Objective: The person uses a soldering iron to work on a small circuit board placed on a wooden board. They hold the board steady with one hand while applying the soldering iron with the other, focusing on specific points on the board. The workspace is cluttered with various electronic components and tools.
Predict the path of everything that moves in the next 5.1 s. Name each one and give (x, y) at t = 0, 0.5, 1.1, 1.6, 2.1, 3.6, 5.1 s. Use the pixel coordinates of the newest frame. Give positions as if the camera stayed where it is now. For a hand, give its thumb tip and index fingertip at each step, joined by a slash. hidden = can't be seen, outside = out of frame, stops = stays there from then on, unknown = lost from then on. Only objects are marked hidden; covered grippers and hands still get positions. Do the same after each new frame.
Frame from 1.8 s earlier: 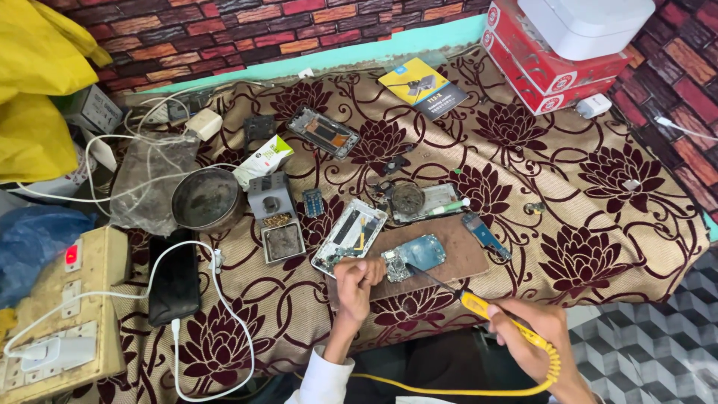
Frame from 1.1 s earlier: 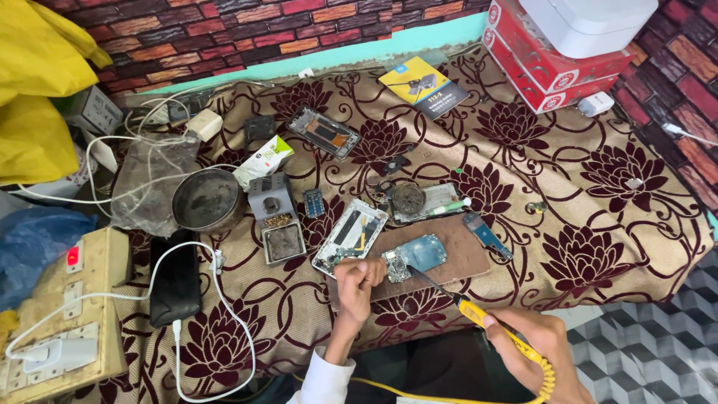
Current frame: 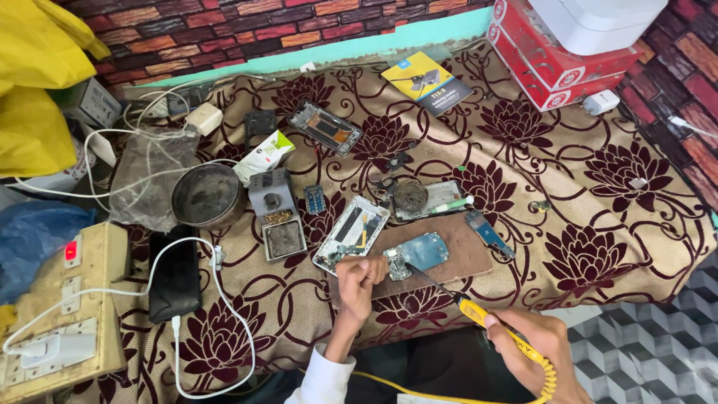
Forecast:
right hand: (491, 324)/(489, 317) (493, 321)/(489, 314) (492, 324)/(491, 319) (493, 327)/(492, 319) (493, 327)/(490, 315) (488, 312)/(484, 310) (476, 316)/(474, 303)

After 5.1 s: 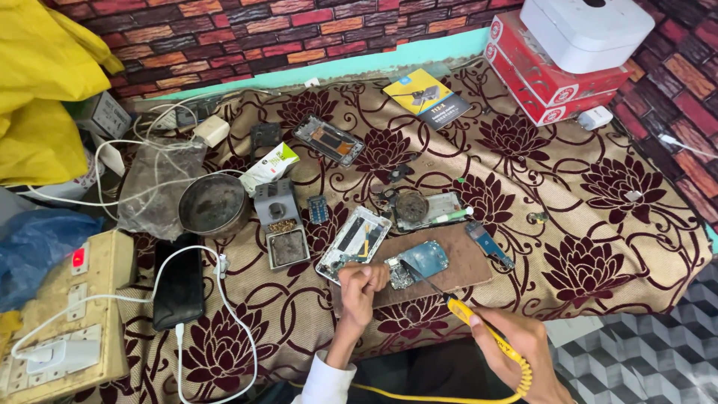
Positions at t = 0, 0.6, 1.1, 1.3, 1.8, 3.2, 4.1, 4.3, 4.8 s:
yellow soldering iron: (461, 311) (457, 306) (457, 309) (455, 306) (461, 310) (454, 310) (449, 315) (450, 319) (444, 319)
right hand: (475, 322)/(473, 309) (471, 316)/(468, 311) (472, 319)/(469, 315) (472, 317)/(467, 312) (477, 319)/(472, 315) (467, 320)/(464, 312) (459, 329)/(460, 320) (460, 334)/(458, 322) (452, 338)/(453, 325)

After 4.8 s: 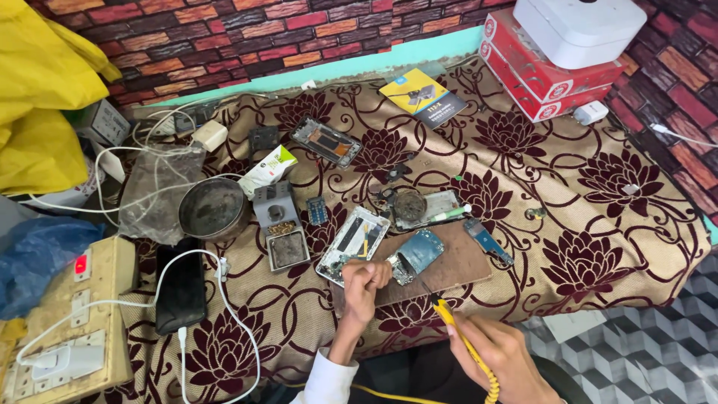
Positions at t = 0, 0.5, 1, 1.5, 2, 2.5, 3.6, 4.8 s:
yellow soldering iron: (445, 315) (449, 314) (449, 311) (452, 311) (453, 311) (455, 307) (457, 307) (461, 303)
right hand: (454, 335)/(454, 322) (459, 332)/(459, 316) (459, 329)/(460, 316) (461, 326)/(461, 313) (464, 323)/(465, 311) (467, 319)/(467, 307) (469, 320)/(468, 307) (473, 317)/(472, 302)

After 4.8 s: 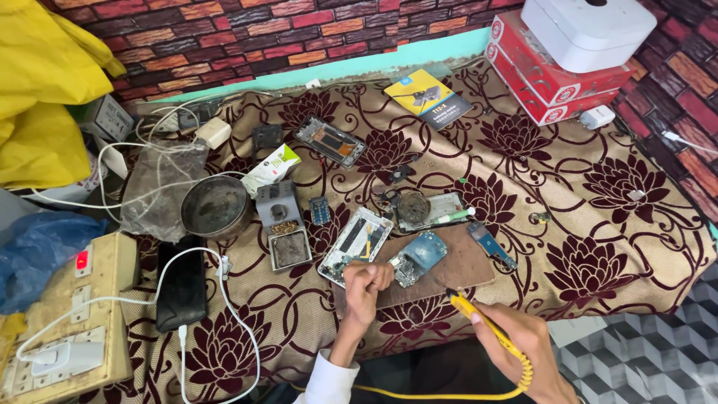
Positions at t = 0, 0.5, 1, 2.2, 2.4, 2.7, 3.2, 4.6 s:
yellow soldering iron: (463, 306) (465, 311) (471, 307) (477, 310) (475, 317) (481, 315) (482, 314) (460, 322)
right hand: (475, 320)/(474, 305) (478, 324)/(478, 309) (486, 318)/(483, 305) (491, 323)/(488, 309) (493, 331)/(484, 310) (497, 326)/(494, 312) (501, 324)/(495, 312) (474, 338)/(469, 320)

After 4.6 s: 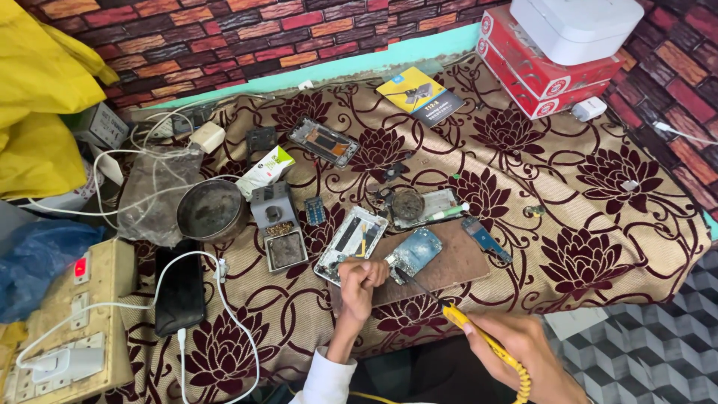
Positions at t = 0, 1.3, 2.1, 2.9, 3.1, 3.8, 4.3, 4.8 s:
yellow soldering iron: (455, 318) (445, 330) (456, 333) (472, 315) (470, 316) (458, 321) (446, 322) (450, 318)
right hand: (470, 333)/(464, 315) (460, 360)/(450, 332) (468, 355)/(466, 336) (493, 324)/(493, 330) (485, 326)/(491, 331) (472, 338)/(467, 321) (457, 340)/(455, 326) (463, 330)/(461, 319)

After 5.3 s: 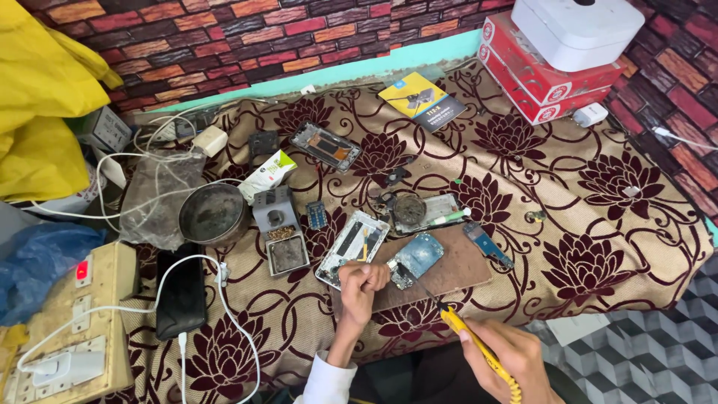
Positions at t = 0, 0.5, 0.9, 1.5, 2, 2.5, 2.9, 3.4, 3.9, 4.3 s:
yellow soldering iron: (452, 321) (452, 321) (449, 325) (456, 321) (449, 323) (454, 327) (462, 335) (466, 330) (469, 328) (470, 323)
right hand: (467, 338)/(466, 322) (465, 336)/(464, 320) (461, 342)/(461, 324) (468, 334)/(468, 319) (462, 340)/(460, 322) (470, 347)/(467, 329) (478, 356)/(473, 336) (481, 349)/(481, 331) (484, 346)/(485, 329) (486, 343)/(486, 330)

